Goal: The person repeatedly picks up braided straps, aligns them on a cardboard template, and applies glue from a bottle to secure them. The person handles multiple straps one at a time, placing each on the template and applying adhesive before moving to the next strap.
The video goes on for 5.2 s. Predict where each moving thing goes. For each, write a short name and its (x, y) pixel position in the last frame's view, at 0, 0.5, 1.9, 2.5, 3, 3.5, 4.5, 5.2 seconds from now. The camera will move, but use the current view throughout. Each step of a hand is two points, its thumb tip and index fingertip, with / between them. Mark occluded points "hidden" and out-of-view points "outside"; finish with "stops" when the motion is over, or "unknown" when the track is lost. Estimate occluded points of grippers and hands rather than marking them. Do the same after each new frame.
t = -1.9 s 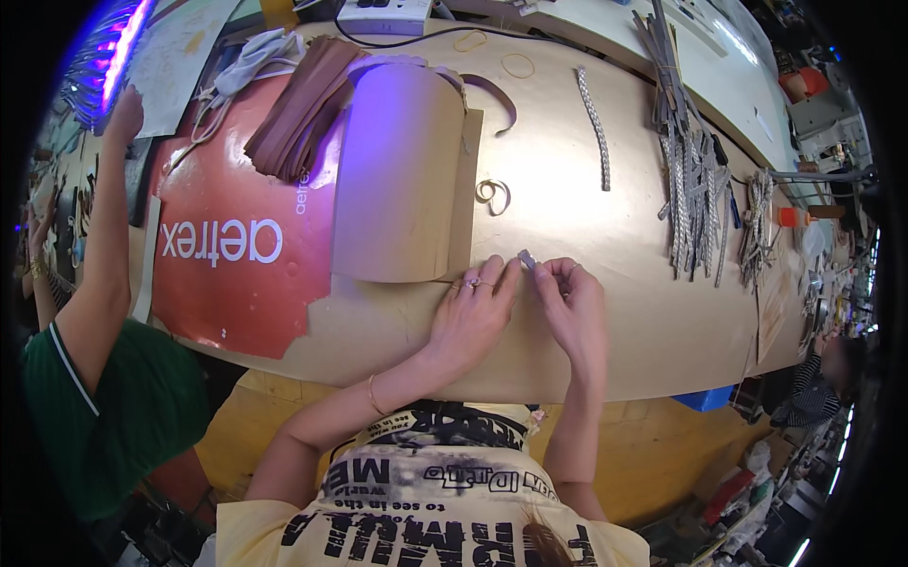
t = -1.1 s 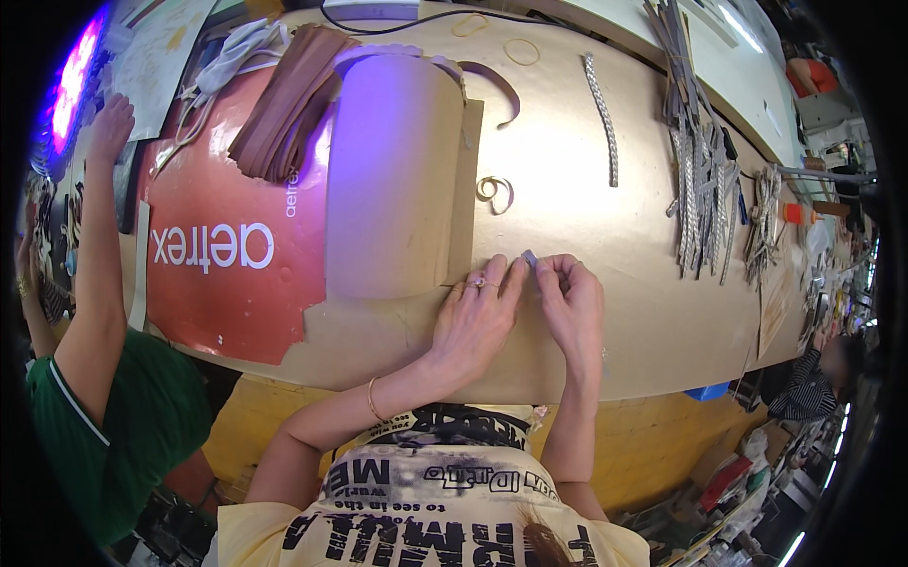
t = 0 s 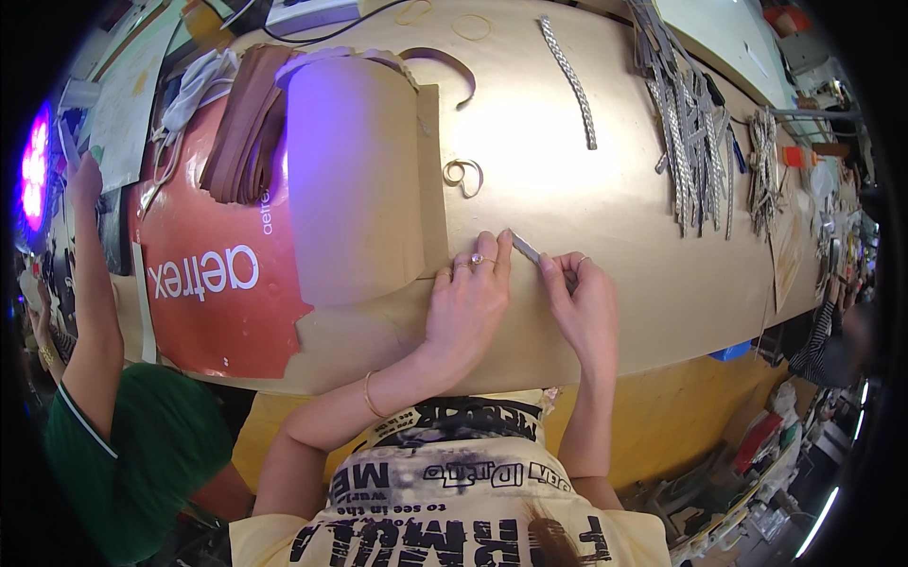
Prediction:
silver braided strap: (535, 254) (532, 253) (554, 276) (565, 286) (552, 274) (554, 277) (547, 272) (543, 274)
gray backing strip: (535, 257) (532, 256) (553, 279) (563, 289) (549, 276) (551, 281) (545, 275) (541, 277)
left hand: (485, 279)/(501, 232) (481, 280)/(499, 233) (495, 294)/(541, 263) (504, 301)/(554, 267) (499, 306)/(558, 278) (507, 307)/(568, 287) (530, 333)/(585, 306) unknown
right hand: (547, 258)/(552, 275) (545, 259)/(549, 274) (571, 285)/(571, 302) (582, 304)/(580, 318) (579, 302)/(578, 318) (595, 324)/(591, 337) (598, 327)/(595, 334) (607, 333)/(602, 337)

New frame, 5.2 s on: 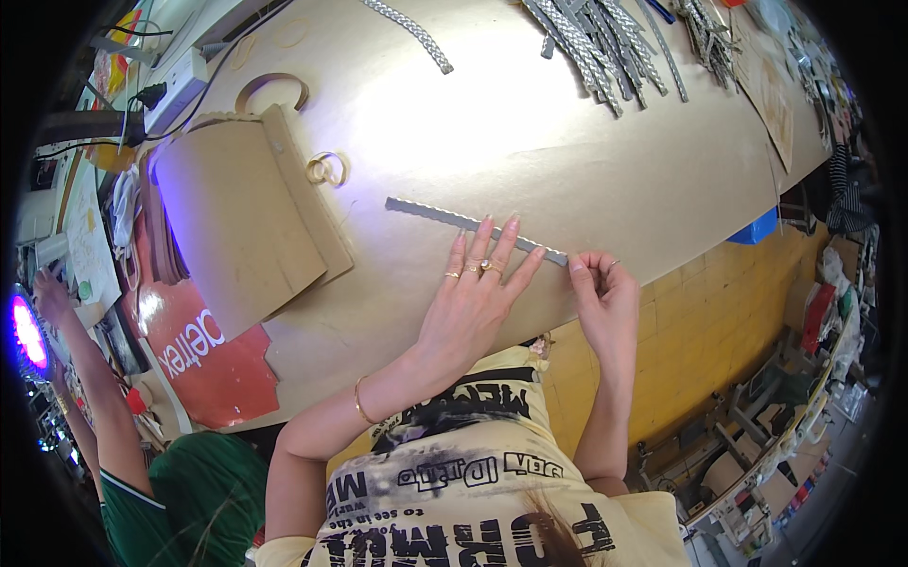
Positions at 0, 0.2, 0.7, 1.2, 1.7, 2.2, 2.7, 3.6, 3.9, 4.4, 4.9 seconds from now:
gray backing strip: (475, 227) (474, 226) (475, 227) (476, 227) (468, 222) (464, 210) hidden hidden hidden hidden hidden
silver braided strap: (411, 26) (411, 26) (411, 26) (411, 26) (411, 26) (411, 26) (411, 26) (299, 207) (276, 243) (283, 230) (270, 291)
right hand: (575, 260)/(572, 266) (569, 260)/(571, 267) (569, 258)/(570, 268) (573, 266)/(589, 252) (519, 290)/(546, 247) (525, 248)/(534, 238) (541, 37)/(586, 13) (401, 272)/(390, 253) (398, 308)/(394, 313) (396, 300)/(386, 301) (408, 277)/(380, 269)

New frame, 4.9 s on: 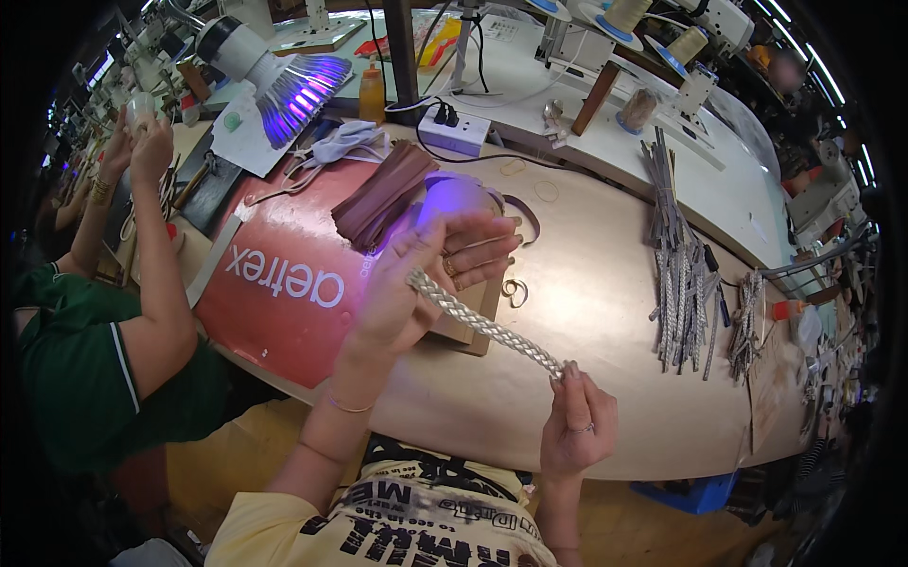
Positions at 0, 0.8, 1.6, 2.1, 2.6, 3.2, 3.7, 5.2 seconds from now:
silver braided strap: (490, 327) (501, 319) (500, 330) (567, 383) stops
left hand: (422, 212)/(485, 213) (438, 240)/(463, 224) (465, 244)/(486, 238) (545, 383)/(565, 337) outside (531, 399)/(554, 362) (523, 397)/(543, 361) (515, 392)/(540, 360)
right hand: (558, 379)/(570, 364) (543, 380)/(573, 356) (550, 397)/(549, 388) (606, 412)/(614, 418) (662, 436)/(665, 440) (530, 409)/(561, 385) (588, 416)/(606, 407) (741, 463)/(741, 473)

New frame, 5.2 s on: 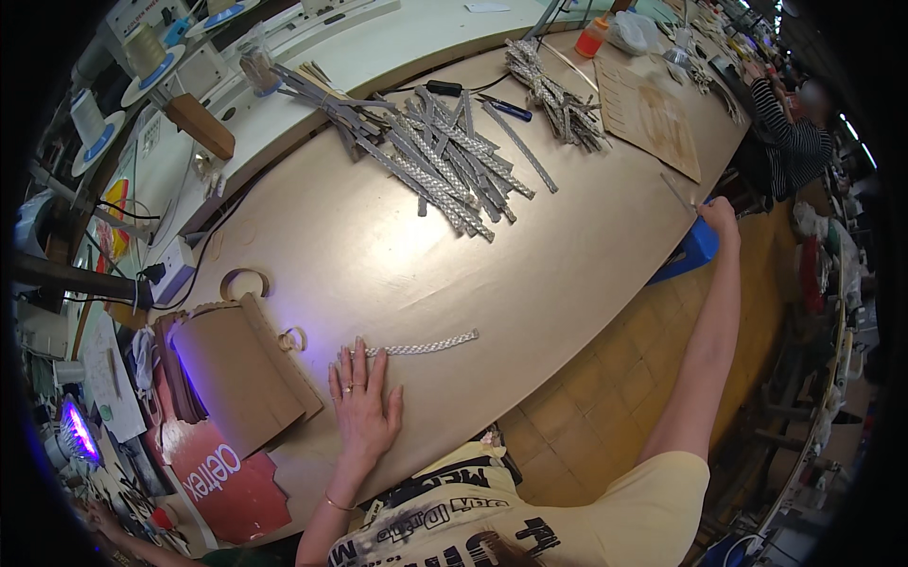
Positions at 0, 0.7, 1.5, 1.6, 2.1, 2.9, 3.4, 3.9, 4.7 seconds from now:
silver braided strap: (414, 349) (414, 349) (414, 349) (414, 349) (384, 342) hidden hidden (394, 338) (388, 342)
gray backing strip: (678, 196) (423, 411) (394, 365) (381, 346) (368, 346) (368, 346) (367, 346) (382, 346) (379, 347)
left hand: (393, 390)/(380, 350) (381, 420)/(381, 398) (357, 390)/(344, 371) (370, 388)/(353, 366) (385, 383)/(359, 356) (384, 385)/(359, 356) (379, 381)/(352, 350) stops
right hand: (697, 200)/(708, 206) (457, 402)/(467, 401) (394, 363)/(408, 365) (382, 346)/(402, 351) (366, 340)/(385, 347) (366, 341)/(384, 347) (364, 341)/(383, 346) (387, 342)/(405, 348) (387, 343)/(405, 348)

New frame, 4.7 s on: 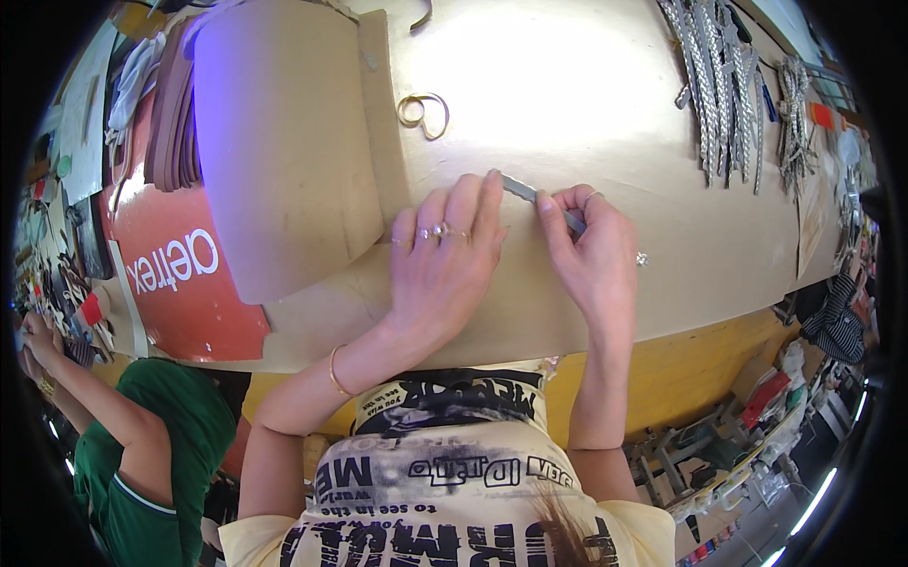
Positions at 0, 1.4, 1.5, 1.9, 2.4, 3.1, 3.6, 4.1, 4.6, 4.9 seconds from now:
silver braided strap: (533, 191) (556, 207) (558, 210) (556, 206) (556, 218) stops
gray backing strip: (532, 196) (557, 211) (561, 216) (558, 212) (557, 212) (560, 209) (563, 220) stops
left hand: (489, 233)/(494, 180) (495, 252)/(552, 212) (491, 253)/(544, 209) (503, 261)/(549, 214) (505, 263)/(561, 232) (516, 261)/(562, 221) (509, 261)/(549, 224) (505, 261)/(555, 207) (515, 261)/(571, 229) (518, 262)/(573, 227)
right hand: (546, 197)/(555, 215) (577, 224)/(584, 239) (578, 225)/(583, 240) (575, 222)/(579, 236) (579, 219)/(594, 239) (579, 211)/(586, 230) (599, 243)/(599, 261) (597, 243)/(598, 262) (596, 242)/(601, 262) (609, 259)/(611, 272)

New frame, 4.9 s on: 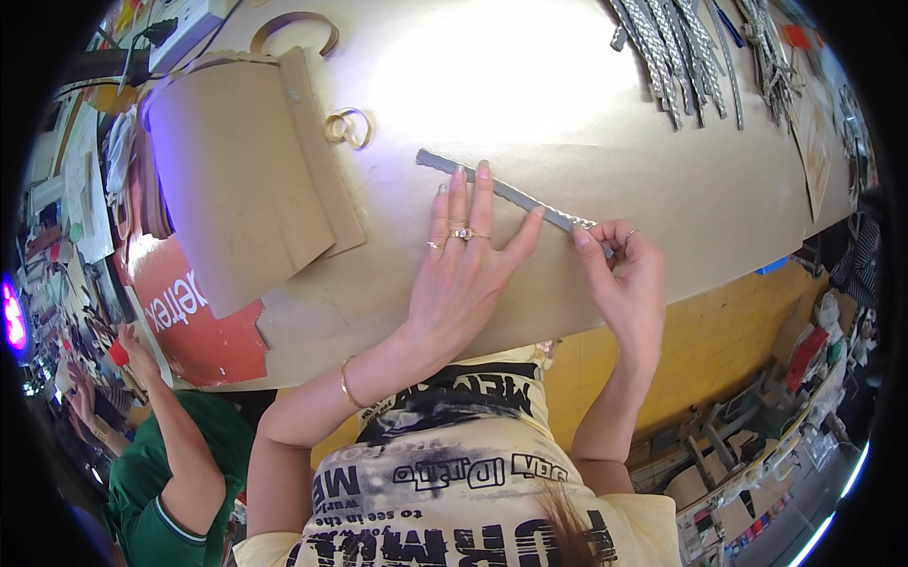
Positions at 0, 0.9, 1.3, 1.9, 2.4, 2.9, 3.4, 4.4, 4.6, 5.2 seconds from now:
silver braided strap: (521, 196) (523, 197) (510, 197) (504, 198) (505, 198) (505, 198) (507, 196) (498, 195) (494, 194) (510, 197)
gray backing strip: (519, 200) (521, 203) (509, 203) (502, 204) (503, 204) (503, 203) (505, 202) (497, 201) hidden hidden
left hand: (485, 250)/(532, 204) (497, 254)/(552, 214) (524, 265)/(553, 216) (522, 267)/(573, 220) (522, 263)/(576, 219) (532, 262)/(578, 218) (543, 260)/(576, 214) (442, 233)/(400, 175) (454, 251)/(446, 198) (454, 236)/(459, 173)
right hand: (580, 230)/(588, 244) (584, 222)/(588, 234) (600, 226)/(602, 232) (602, 220)/(602, 228) (612, 222)/(610, 229) (609, 220)/(610, 228) (564, 261)/(589, 223) (545, 224)/(553, 199) (529, 242)/(539, 211) (476, 264)/(531, 212)

